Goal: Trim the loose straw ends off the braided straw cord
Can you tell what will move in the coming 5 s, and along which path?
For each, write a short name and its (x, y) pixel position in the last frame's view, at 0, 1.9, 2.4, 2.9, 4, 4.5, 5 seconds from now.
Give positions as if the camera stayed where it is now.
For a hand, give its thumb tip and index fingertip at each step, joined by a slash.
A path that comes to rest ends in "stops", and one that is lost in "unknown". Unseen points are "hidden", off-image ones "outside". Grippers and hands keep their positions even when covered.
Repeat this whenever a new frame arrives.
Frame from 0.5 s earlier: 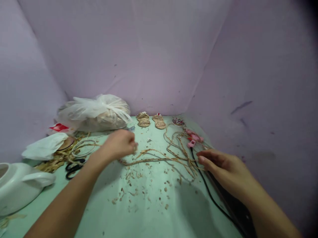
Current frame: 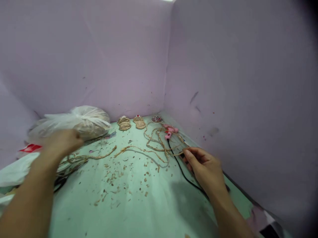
braided straw cord: (130, 150) hidden (84, 110) (133, 155) (124, 155) (109, 139) (105, 152)

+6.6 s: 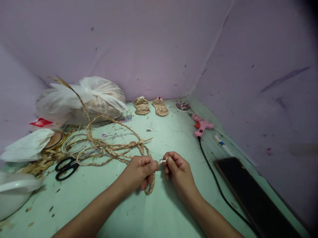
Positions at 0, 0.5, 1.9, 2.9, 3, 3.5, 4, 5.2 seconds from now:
small white tie strip: (162, 161) (161, 162) (161, 165) (162, 168) (163, 169) (161, 168) (160, 167) (158, 166)
left hand: (161, 164)/(155, 174) (159, 165)/(156, 175) (156, 168)/(155, 175) (157, 171)/(158, 177) (157, 171)/(159, 177) (156, 170)/(156, 178) (156, 166)/(153, 175) (156, 166)/(155, 164)
right hand: (165, 156)/(164, 160) (167, 156)/(163, 154) (168, 151)/(164, 166) (162, 158)/(161, 171) (162, 159)/(163, 174) (164, 168)/(165, 165) (173, 168)/(168, 171) (159, 167)/(160, 161)

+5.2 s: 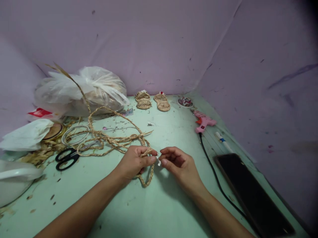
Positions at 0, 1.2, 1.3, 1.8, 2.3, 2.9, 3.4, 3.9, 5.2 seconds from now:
small white tie strip: (159, 159) (159, 161) (161, 159) (161, 157) (161, 157) (160, 166) hidden hidden hidden
left hand: (158, 159)/(156, 157) (161, 161)/(154, 166) (162, 164)/(155, 166) (160, 163)/(154, 166) (158, 165)/(152, 169) (153, 160)/(153, 163) (156, 161)/(156, 168) (158, 159)/(153, 170) (160, 176)/(151, 184)
right hand: (161, 160)/(161, 154) (162, 157)/(170, 158) (163, 157)/(171, 157) (164, 156)/(173, 157) (167, 152)/(175, 153) (161, 162)/(159, 162) (159, 163)/(158, 160) (160, 164)/(157, 159) (160, 165)/(163, 171)

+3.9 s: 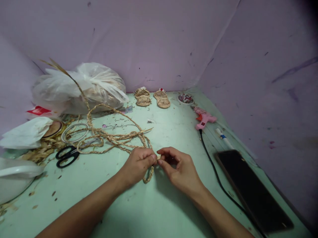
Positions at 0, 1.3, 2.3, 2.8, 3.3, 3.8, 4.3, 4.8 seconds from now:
left hand: (158, 156)/(152, 167) (160, 172)/(150, 181) (157, 154)/(155, 166) (151, 192)/(145, 197) (159, 152)/(153, 164) (158, 160)/(153, 172) (159, 155)/(160, 159) (157, 161)/(158, 167)
right hand: (159, 161)/(157, 156) (160, 161)/(163, 168) (161, 154)/(159, 159) (161, 186)/(160, 192) (162, 170)/(154, 170) (165, 157)/(161, 154) (164, 158)/(161, 157) (163, 159)/(166, 163)

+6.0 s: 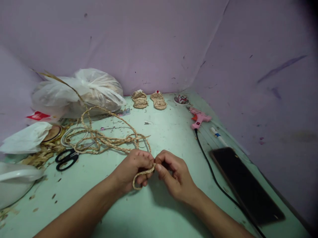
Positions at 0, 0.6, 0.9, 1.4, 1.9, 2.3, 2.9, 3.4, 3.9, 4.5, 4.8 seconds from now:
braided straw cord: (115, 141) (111, 141) (112, 140) (112, 140) (110, 142) (104, 142) (94, 144) (105, 132) (89, 146) (95, 147) (93, 146)
left hand: (153, 166)/(153, 169) (160, 159)/(157, 169) (158, 158)/(155, 169) (162, 162)/(157, 176) (158, 167)/(160, 163) (130, 149)/(129, 149) (121, 135)/(124, 131) (102, 127)/(99, 132) (136, 154)/(139, 150) (148, 182)/(143, 192) (145, 173)/(142, 183)
right hand: (157, 166)/(157, 171) (162, 152)/(164, 158) (163, 150)/(154, 147) (163, 151)/(163, 160) (162, 158)/(163, 171) (217, 129)/(221, 140) (216, 147)/(213, 149) (196, 143)/(192, 144) (157, 168)/(157, 173) (158, 166)/(157, 171) (169, 151)/(156, 150)

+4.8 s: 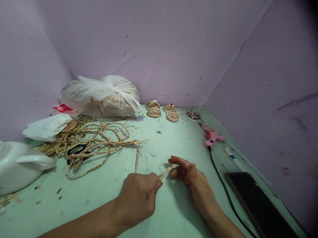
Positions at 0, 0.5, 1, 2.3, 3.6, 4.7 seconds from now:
braided straw cord: (110, 144) (111, 144) (111, 144) (99, 143) (104, 147) (108, 146)
left hand: (158, 182)/(153, 194) (160, 183)/(158, 190) (166, 186)/(162, 194) (163, 180)/(163, 178) (131, 209)/(132, 211) (132, 171)/(113, 181)
right hand: (186, 163)/(171, 160) (177, 166)/(170, 169) (181, 167)/(178, 178) (183, 166)/(178, 170) (186, 166)/(181, 166) (185, 165)/(179, 166)

